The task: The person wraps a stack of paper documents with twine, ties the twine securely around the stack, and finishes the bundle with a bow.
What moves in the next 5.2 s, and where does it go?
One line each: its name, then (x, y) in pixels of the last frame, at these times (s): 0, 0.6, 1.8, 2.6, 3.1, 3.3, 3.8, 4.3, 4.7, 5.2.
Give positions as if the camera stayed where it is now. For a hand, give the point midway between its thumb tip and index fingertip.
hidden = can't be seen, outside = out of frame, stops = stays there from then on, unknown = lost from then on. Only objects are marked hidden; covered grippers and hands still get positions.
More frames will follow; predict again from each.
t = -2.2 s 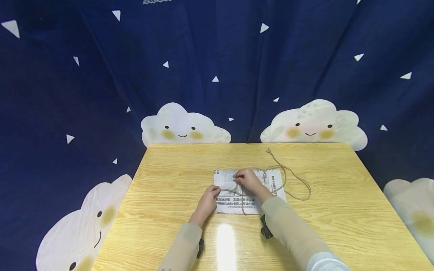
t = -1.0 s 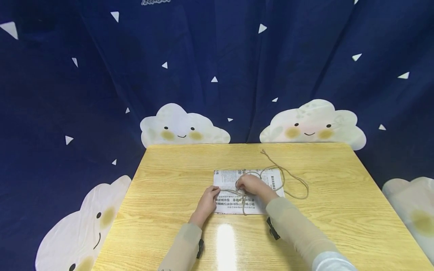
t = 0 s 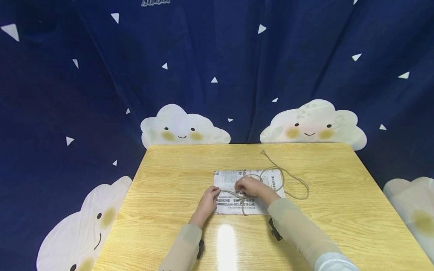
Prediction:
left hand: (220, 192) (220, 192) (220, 192) (220, 192) (220, 192) (220, 192) (220, 192) (221, 192) (220, 191) (217, 184)
right hand: (239, 191) (242, 191) (244, 192) (248, 197) (245, 193) (246, 191) (250, 198) (265, 212) (270, 217) (255, 218)

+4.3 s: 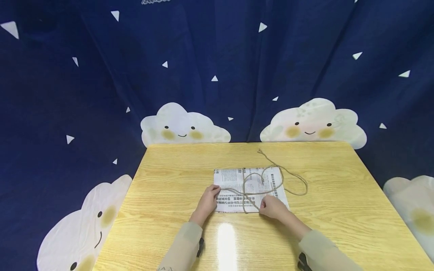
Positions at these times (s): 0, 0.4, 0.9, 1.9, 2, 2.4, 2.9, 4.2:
brown twine: (259, 187) (259, 187) (255, 186) (250, 186) (250, 186) (250, 186) (250, 185) (246, 180)
left hand: (221, 191) (220, 189) (217, 183) (245, 204) (246, 205) (245, 205) (246, 207) (242, 204)
right hand: (265, 211) (270, 215) (255, 217) (282, 167) (284, 169) (285, 177) unknown

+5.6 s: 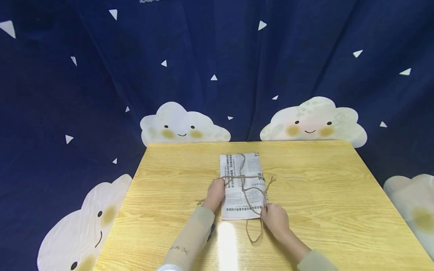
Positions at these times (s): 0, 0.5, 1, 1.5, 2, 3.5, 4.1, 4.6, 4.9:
brown twine: (247, 190) (246, 189) (248, 182) (249, 182) stops
left hand: (225, 186) (224, 183) (214, 179) (196, 182) (214, 179) (229, 182) (227, 181) (217, 180) (210, 180)
right hand: (267, 212) (266, 203) (290, 173) (302, 182) (302, 189) (256, 190) (262, 180) (272, 179) (275, 182)

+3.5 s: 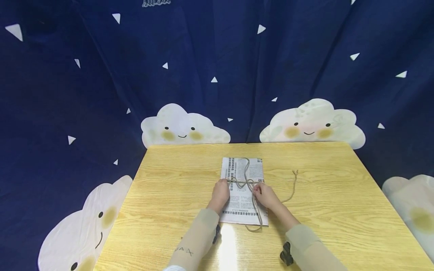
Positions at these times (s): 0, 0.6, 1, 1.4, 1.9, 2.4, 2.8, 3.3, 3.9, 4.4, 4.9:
left hand: (228, 183) (227, 182) (217, 181) (210, 181) (220, 183) (227, 184) (226, 181) (214, 179) (209, 181) (230, 182) (228, 185)
right hand: (256, 191) (262, 181) (272, 180) (275, 183) (269, 188) (265, 187) stops

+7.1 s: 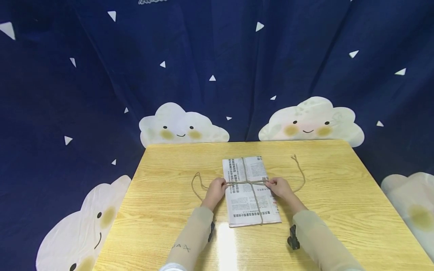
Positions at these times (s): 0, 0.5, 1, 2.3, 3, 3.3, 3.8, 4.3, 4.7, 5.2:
left hand: (229, 186) (229, 186) (230, 184) (229, 184) (229, 184) (229, 184) (229, 184) (229, 184) (211, 193) (210, 206)
right hand: (269, 185) (270, 184) (271, 183) (293, 181) (272, 166) (263, 170) (260, 170) (265, 185) stops

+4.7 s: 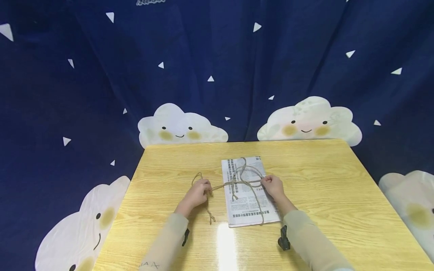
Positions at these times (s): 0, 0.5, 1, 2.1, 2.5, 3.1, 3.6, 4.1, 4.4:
left hand: (210, 193) (209, 206) (220, 181) (243, 174) (245, 174) (231, 185) (232, 187) (232, 187) (228, 187)
right hand: (265, 181) (265, 181) (265, 182) (263, 184) (260, 186) (263, 178) (259, 178) (260, 176) (270, 171)

